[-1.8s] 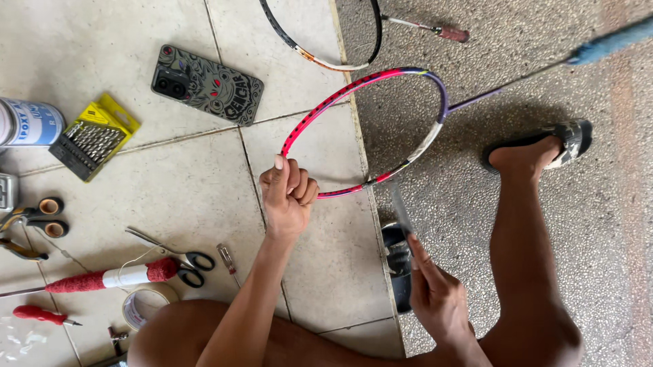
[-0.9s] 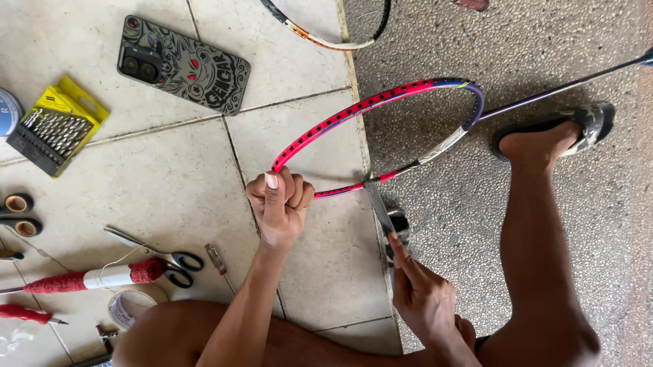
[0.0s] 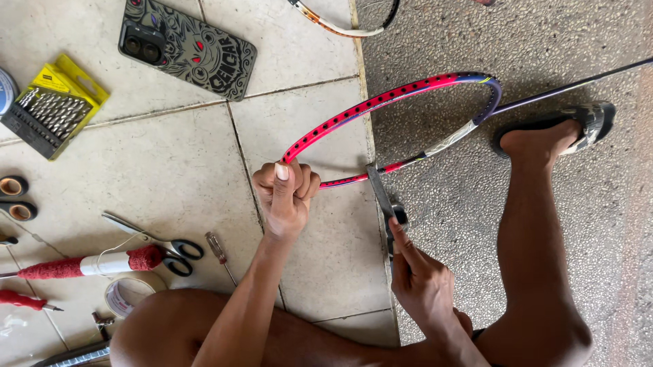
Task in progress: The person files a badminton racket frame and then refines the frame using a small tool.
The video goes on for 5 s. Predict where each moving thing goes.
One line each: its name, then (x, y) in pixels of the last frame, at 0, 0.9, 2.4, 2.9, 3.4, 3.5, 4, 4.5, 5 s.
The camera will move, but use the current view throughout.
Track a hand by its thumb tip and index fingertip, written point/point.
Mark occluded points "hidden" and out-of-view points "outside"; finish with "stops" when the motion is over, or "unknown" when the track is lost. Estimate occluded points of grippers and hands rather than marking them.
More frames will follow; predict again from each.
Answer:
pink and purple badminton racket with blue grip: (492, 111) (490, 126) (501, 119) (504, 130) (530, 144) (522, 149) (522, 150) (521, 177) (517, 187)
flat metal file: (387, 208) (385, 205) (377, 163) (390, 200) (388, 207) (384, 204) (391, 205) (397, 199) (399, 182)
left hand: (285, 165)/(279, 188) (295, 183)/(289, 204) (286, 181)/(286, 205) (290, 193)/(288, 206) (331, 231)/(308, 224) (312, 217)/(306, 231) (332, 242)/(307, 240) (351, 273)/(311, 246) (363, 292)/(323, 260)
right hand: (402, 250)/(396, 223) (398, 246)/(392, 221) (391, 205)/(380, 173) (404, 240)/(395, 210) (405, 250)/(401, 225) (398, 242)/(389, 219) (409, 243)/(395, 219) (414, 239)/(401, 211) (413, 224)/(402, 193)

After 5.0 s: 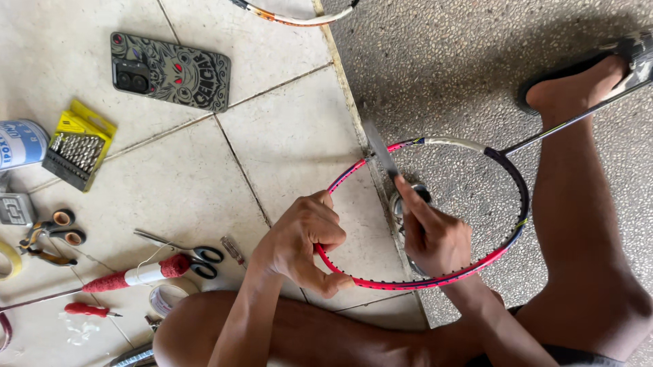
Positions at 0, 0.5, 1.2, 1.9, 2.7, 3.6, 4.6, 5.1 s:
pink and purple badminton racket with blue grip: (500, 155) (501, 152) (500, 141) (498, 139) (486, 159) (481, 164) (483, 138) (482, 134)
flat metal file: (389, 166) (386, 143) (394, 179) (381, 177) (368, 154) (380, 172) (390, 179) (388, 149)
left hand: (351, 282)/(311, 255) (349, 284)/(310, 252) (336, 270)/(304, 250) (333, 266)/(299, 247) (355, 291)/(313, 255) (363, 294)/(320, 264) (353, 280)/(311, 252) (349, 275)/(307, 250)
right hand: (410, 207)/(392, 178) (405, 187)/(401, 157) (413, 220)/(399, 194) (399, 210)/(384, 187) (396, 192)/(381, 165) (403, 210)/(390, 184) (414, 217)/(396, 194) (407, 193)/(394, 164)

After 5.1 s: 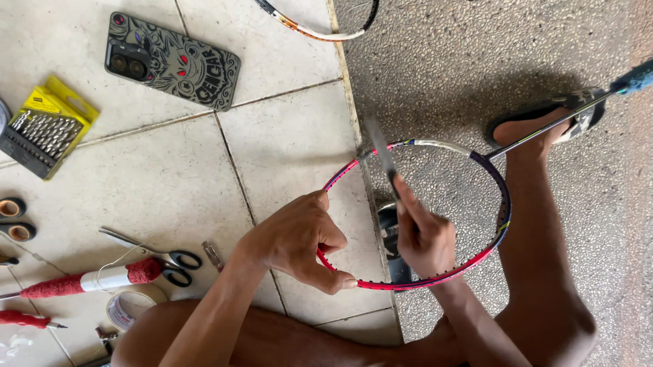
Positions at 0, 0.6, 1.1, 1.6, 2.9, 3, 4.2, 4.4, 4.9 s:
pink and purple badminton racket with blue grip: (484, 159) (481, 156) (486, 158) (474, 199) (459, 213) (461, 214) stops
flat metal file: (388, 165) (413, 210) (475, 110) (474, 127) (387, 185) (385, 167) (385, 168) (388, 159) (386, 174)
left hand: (349, 285)/(307, 257) (349, 278)/(305, 245) (356, 283)/(317, 260) (356, 180)/(373, 163) (355, 177)/(365, 173) (357, 177)/(367, 173) stops
right hand: (402, 208)/(393, 179) (430, 245)/(431, 218) (436, 141)/(458, 137) (435, 159)/(459, 178) (388, 209)/(399, 225) (382, 194)/(396, 212) (382, 190)/(390, 197) (385, 182)/(394, 189) (383, 196)/(392, 196)

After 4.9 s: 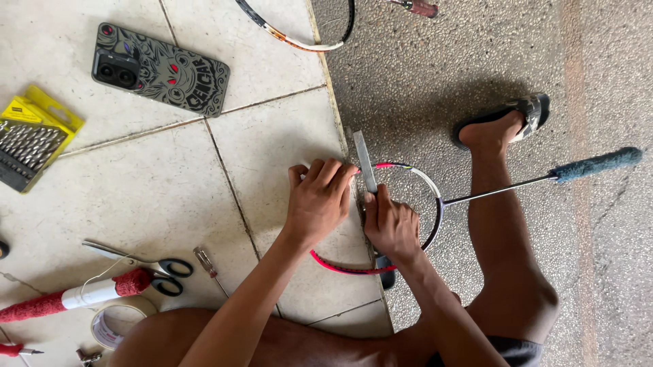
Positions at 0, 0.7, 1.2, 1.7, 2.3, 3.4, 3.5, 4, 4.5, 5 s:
pink and purple badminton racket with blue grip: (441, 203) (441, 205) (441, 228) (534, 246) (510, 206) (489, 197) (491, 201) (488, 204) (487, 206) (500, 208)
flat metal file: (367, 174) (374, 176) (439, 149) (573, 140) outside (539, 166) (549, 162) (541, 166) (559, 174) (559, 183)
left hand: (345, 174)/(353, 171) (347, 178)/(357, 167) (363, 193)/(380, 179) (414, 221)/(421, 219) (421, 264)/(429, 246) (381, 238)/(383, 236) (383, 241)/(386, 233) (387, 232)/(391, 224) (412, 250)/(420, 221) (414, 231)/(422, 232)
right hand: (366, 194)/(373, 195) (378, 213)/(384, 220) (409, 178)/(427, 194) (479, 197)/(518, 219) (492, 231)/(542, 253) (448, 207)/(486, 234) (455, 205)/(493, 233) (452, 203)/(489, 234) (459, 207)/(494, 237) (462, 212)/(496, 244)

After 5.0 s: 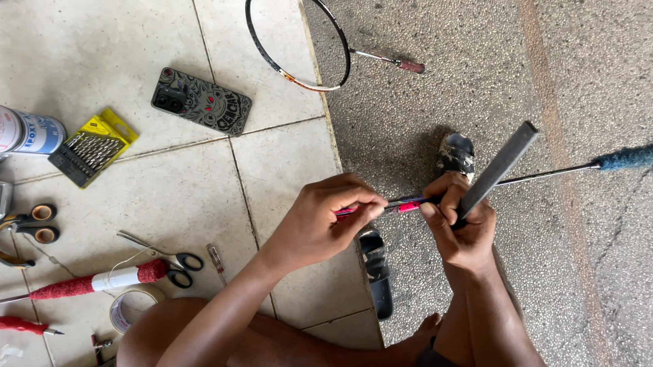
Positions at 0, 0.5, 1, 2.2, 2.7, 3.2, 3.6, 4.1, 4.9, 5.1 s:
pink and purple badminton racket with blue grip: (445, 194) (442, 194) (443, 196) (440, 191) (441, 192) (443, 191) (448, 190) (448, 189) (447, 192) (444, 208)
flat metal file: (490, 177) (481, 184) (483, 182) (499, 207) (495, 211) (502, 207) (509, 206) (484, 222) (484, 215) (487, 199)
left hand: (379, 207)/(385, 208) (360, 216)/(373, 214) (370, 208)/(371, 211) (362, 225)/(336, 243) (363, 225)/(337, 239) (366, 218)/(354, 250) (372, 223)/(398, 216) (368, 229)/(344, 247) (386, 228)/(350, 238) (383, 211)/(373, 212)
right hand: (423, 203)/(451, 229) (417, 207)/(446, 232) (421, 205)/(449, 230) (418, 220)/(447, 243) (417, 222)/(446, 245) (418, 220)/(449, 243) (425, 217)/(453, 242) (415, 223)/(446, 246) (416, 218)/(446, 244) (420, 213)/(449, 238)

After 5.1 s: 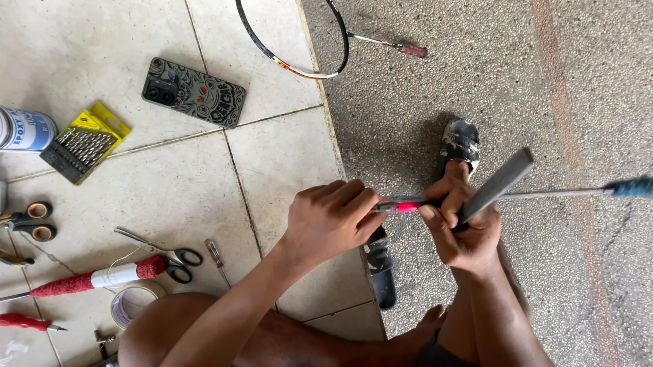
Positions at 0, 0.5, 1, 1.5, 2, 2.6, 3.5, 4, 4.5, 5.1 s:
pink and purple badminton racket with blue grip: (447, 199) (444, 221) (448, 239) (443, 246) (452, 199) (439, 217) (423, 235) (414, 234) stops
flat metal file: (492, 190) (473, 166) (466, 138) (452, 144) (494, 167) (481, 148) (429, 278) (393, 261) (409, 276) (413, 272)
left hand: (383, 203)/(372, 204) (391, 199)/(390, 193) (373, 196)/(370, 164) (381, 191)/(384, 185) (377, 205)/(368, 191) (382, 246)/(317, 245) (388, 271)/(319, 271) (386, 265)/(322, 269) (386, 263)/(324, 265) (388, 259)/(330, 254)
right hand: (422, 204)/(452, 230) (415, 199)/(441, 224) (420, 189)/(447, 208) (413, 189)/(438, 209) (425, 202)/(457, 223) (478, 214)/(491, 166) (520, 361)/(497, 363) (442, 333)/(462, 344) (443, 343)/outside (466, 340)/(489, 359)

